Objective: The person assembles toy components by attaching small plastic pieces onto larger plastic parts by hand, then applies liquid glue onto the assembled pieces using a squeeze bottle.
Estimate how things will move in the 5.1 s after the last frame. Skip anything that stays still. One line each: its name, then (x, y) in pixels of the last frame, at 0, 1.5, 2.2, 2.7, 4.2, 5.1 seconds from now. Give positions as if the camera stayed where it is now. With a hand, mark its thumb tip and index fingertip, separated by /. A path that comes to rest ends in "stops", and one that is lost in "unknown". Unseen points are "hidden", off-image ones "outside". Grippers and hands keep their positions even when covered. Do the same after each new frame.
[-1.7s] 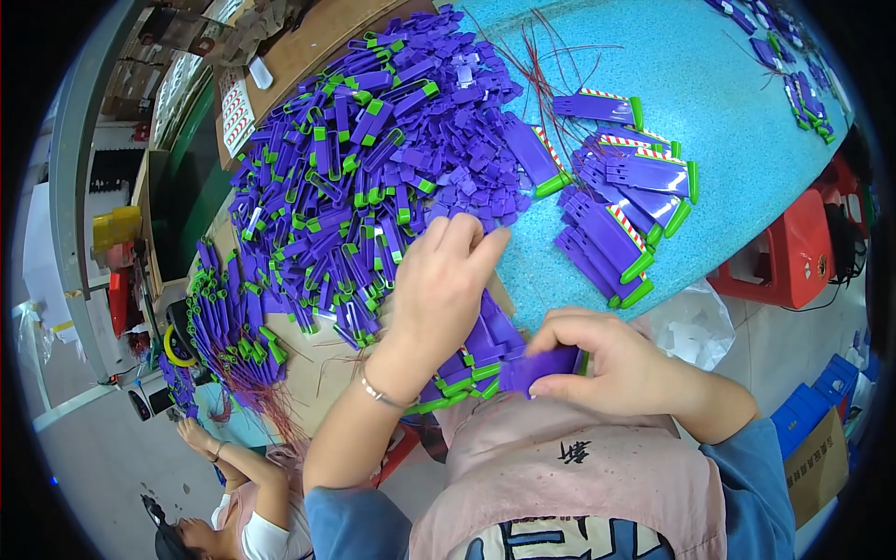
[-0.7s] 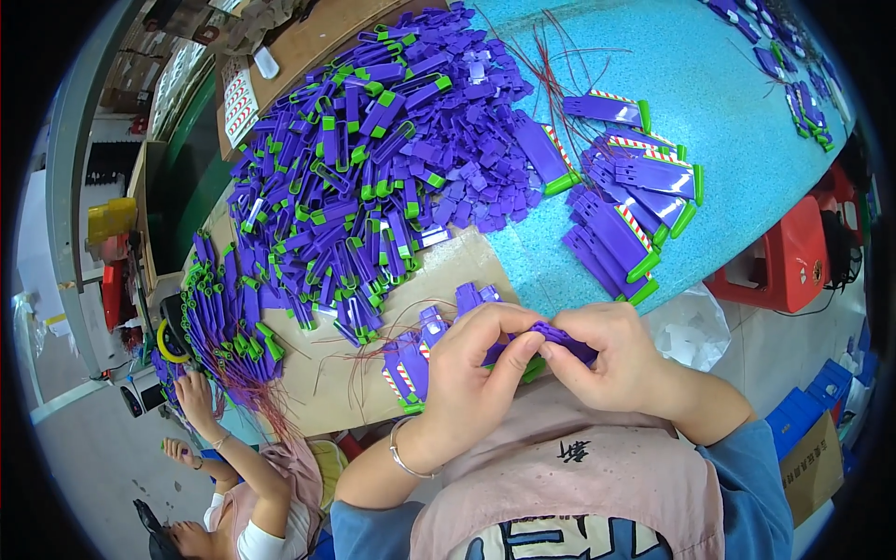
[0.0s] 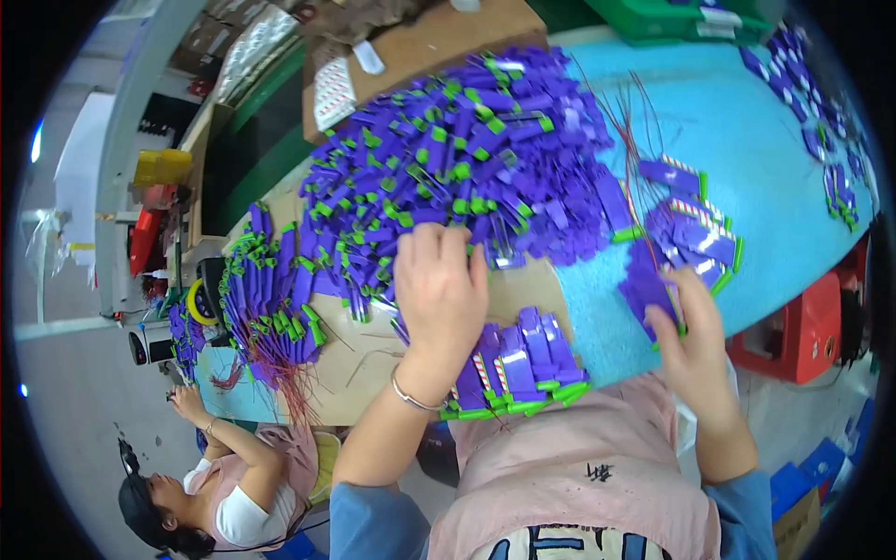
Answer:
purple toy wing with green tip: (651, 291) (591, 363) (572, 380) (592, 404) (563, 357) hidden
purple toy wing with green tip: (661, 311) (661, 311) (661, 311) (661, 311) (655, 306) (606, 358)
narrow purple clip with green end: hidden (534, 296) (534, 296) hidden (527, 297) (578, 326)
left hand: (472, 251)/(465, 239) (553, 361)/(568, 314) (569, 371)/(548, 378) (552, 268)/(566, 256) (520, 310)/(520, 294) (569, 344)/(570, 297)
right hand: (656, 308)/(661, 270) (587, 353)/(583, 375) (559, 402)/(555, 311) (584, 420)/(587, 394) (660, 335)/(661, 281) (606, 353)/(590, 370)

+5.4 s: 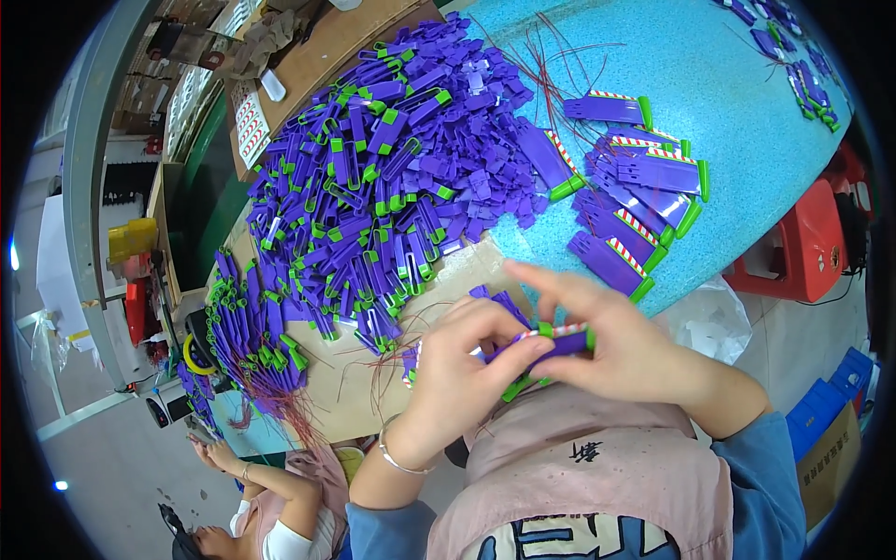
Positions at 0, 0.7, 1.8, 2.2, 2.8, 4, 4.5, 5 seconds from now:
purple toy wing with green tip: (560, 343) (566, 348) (554, 311) (554, 311) hidden hidden hidden hidden
purple toy wing with green tip: (610, 265) (610, 265) (595, 251) (586, 278) (562, 313) (568, 325) (578, 335) (530, 287)
narrow purple clip with green end: hidden hidden hidden (412, 214) (525, 287) hidden hidden hidden
left hand: (538, 348)/(516, 340) (467, 238)/(460, 224) (522, 282)/(516, 273) (418, 220)/(404, 213) (523, 314)/(509, 255) (518, 304)/(507, 300) (549, 325)/(547, 320) (464, 276)/(467, 251)
right hand: (534, 360)/(511, 269) (554, 365)/(566, 348) (598, 307)/(603, 272) (598, 302)/(590, 238) (570, 302)/(565, 332) (549, 343)/(551, 347) (559, 348)/(561, 340) (635, 224)/(633, 184)

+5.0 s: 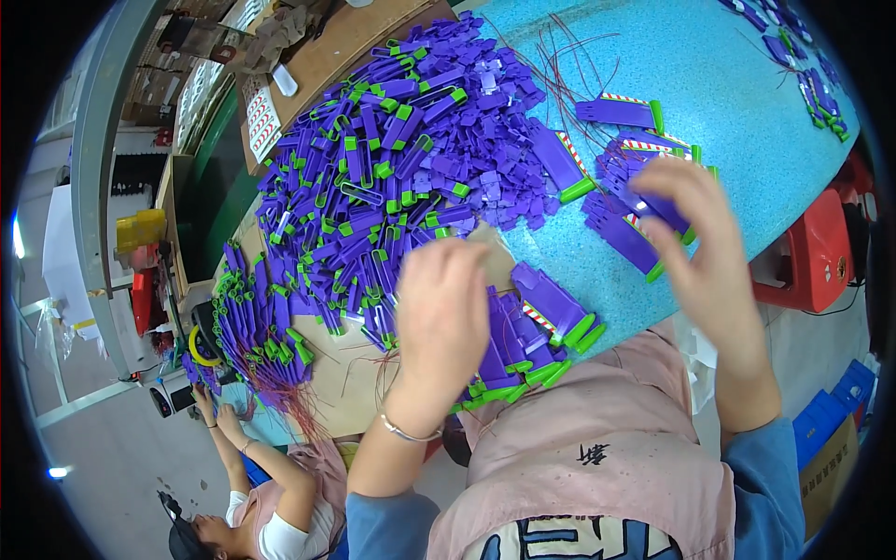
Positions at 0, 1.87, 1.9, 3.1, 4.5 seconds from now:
purple toy wing with green tip: (666, 182) (554, 347) (560, 345) (579, 328) (552, 296)
left hand: (474, 274)/(478, 250) (559, 325)/(547, 334) (558, 321)/(546, 335) (490, 263)/(489, 246) (452, 261)/(450, 243)
right hand: (645, 228)/(644, 188) (541, 377)/(522, 273) (544, 372)/(527, 271) (567, 345)/(570, 340) (659, 214)/(667, 161)

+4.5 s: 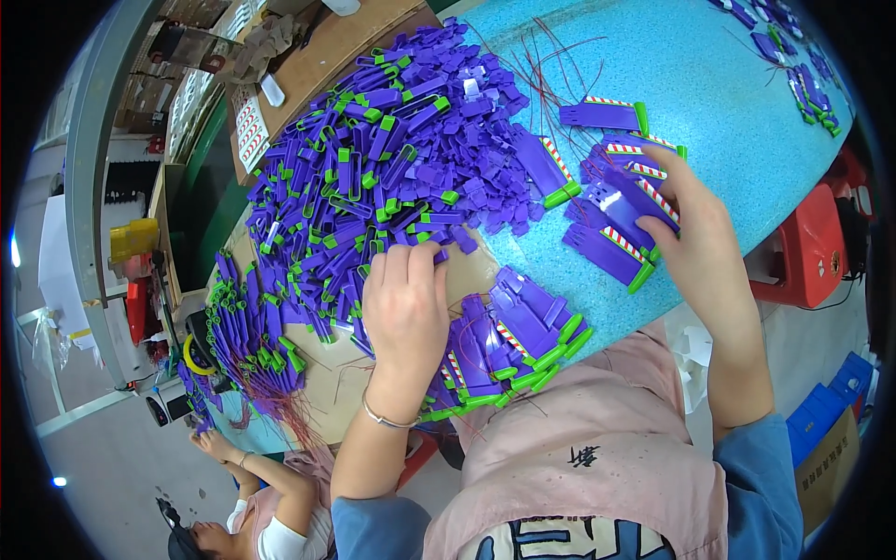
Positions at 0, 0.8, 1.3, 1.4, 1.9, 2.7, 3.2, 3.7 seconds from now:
purple toy wing with green tip: (644, 202) (556, 312) (532, 345) (538, 337) (570, 354) (575, 342) (542, 299) hidden
purple toy wing with green tip: hidden (631, 217) (631, 217) (631, 217) (631, 217) (631, 217) (629, 215) (547, 326)
narrow purple clip with green end: (435, 258) (512, 288) (542, 340) hidden hidden hidden hidden hidden
narrow purple clip with green end: hidden hidden hidden hidden hidden hidden (423, 292) (499, 340)
left hand: (437, 269)/(434, 252) (516, 317)/(501, 260) (547, 345)/(531, 344) (479, 321)/(488, 337) (461, 254)/(468, 239) (541, 339)/(535, 333) (424, 302)/(408, 296) (511, 343)/(515, 320)
right hand: (644, 216)/(651, 163) (563, 306)/(541, 327) (534, 370)/(506, 280) (542, 362)/(514, 287) (548, 379)/(556, 369) (552, 354)/(565, 353) (636, 236)/(633, 178) (559, 332)/(545, 337)

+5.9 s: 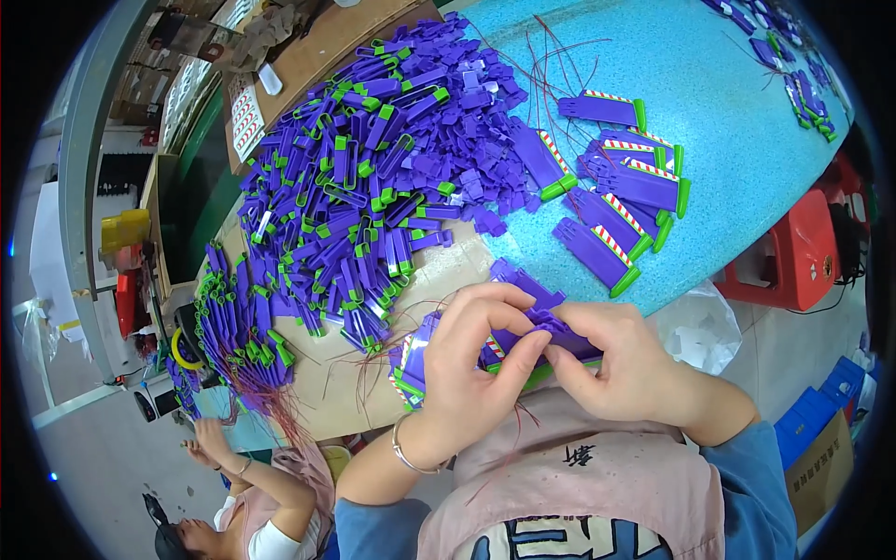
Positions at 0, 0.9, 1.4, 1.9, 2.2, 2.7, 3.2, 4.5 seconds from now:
purple toy wing with green tip: (566, 335) (532, 294) hidden hidden hidden hidden hidden hidden
purple toy wing with green tip: (595, 255) (582, 257) (549, 317) (560, 313) (560, 329) (545, 350) (556, 331) (534, 295)
purple toy wing with green tip: (610, 221) (610, 221) (610, 221) (610, 221) (610, 221) (610, 221) (610, 221) (593, 253)
narrow purple clip with green end: hidden hidden (490, 273) (516, 284) (524, 326) hidden hidden hidden
small purple plastic tab: hidden (443, 240) (443, 240) (443, 240) (443, 240) (444, 237) (521, 323) hidden
left hand: (538, 333)/(522, 324) (430, 250)/(424, 233) (486, 289)/(462, 239) (508, 317)/(501, 251) (525, 336)/(521, 321) (438, 253)/(442, 247) (515, 343)/(505, 337) (431, 270)/(416, 258)
right hand: (551, 351)/(556, 344) (603, 286)/(593, 229) (553, 304)/(538, 328) (560, 300)/(548, 330) (546, 347)/(534, 310) (550, 369)/(522, 317) (538, 353)/(534, 346) (593, 278)/(584, 236)

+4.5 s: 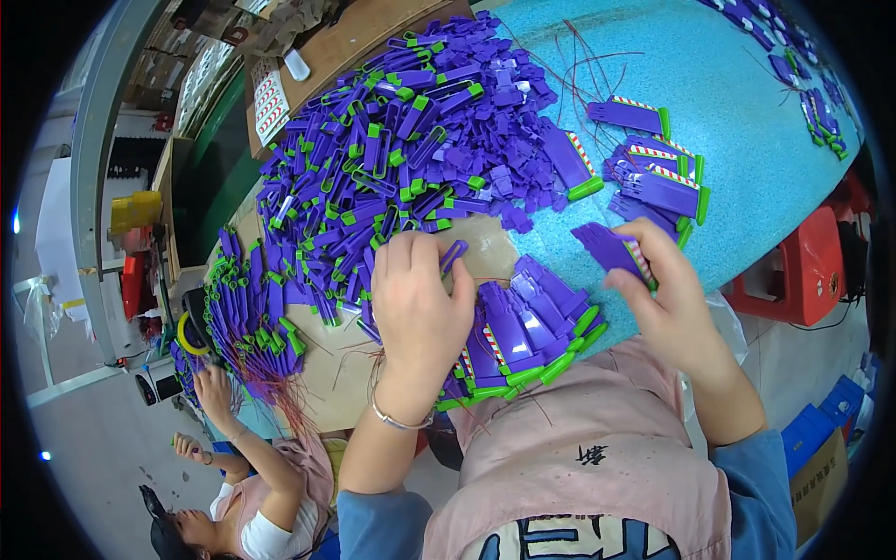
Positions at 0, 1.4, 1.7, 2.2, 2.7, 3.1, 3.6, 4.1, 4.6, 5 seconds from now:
purple toy wing with green tip: (616, 253) (591, 310) (596, 347) (582, 327) (550, 338) (560, 293) hidden hidden hidden hidden
purple toy wing with green tip: (665, 193) (665, 193) (665, 193) (665, 193) (665, 193) (658, 184) (581, 296) (578, 329) (588, 295) (673, 430)
narrow purple clip with green end: hidden hidden hidden hidden hidden hidden (523, 263) (560, 306) hidden hidden
small purple plastic tab: hidden (534, 213) (515, 219) (565, 310) hidden hidden hidden hidden hidden hidden
left hand: (454, 262)/(441, 250) (491, 272)/(494, 305) (512, 229)/(516, 210) (562, 324)/(542, 315) (521, 312)/(523, 307) (466, 231)/(467, 209) (506, 273)/(521, 252) (554, 320)/(562, 288) (461, 205)/(479, 238) (509, 189)/(495, 170)
right hand: (614, 278)/(608, 236) (593, 338)/(577, 290) (586, 360)/(593, 336) (571, 336)/(574, 332) (571, 342)/(584, 331) (668, 208)/(668, 167) (594, 290)/(575, 317) (569, 347)/(570, 352) (588, 310)/(573, 278) (702, 435)/(643, 439)

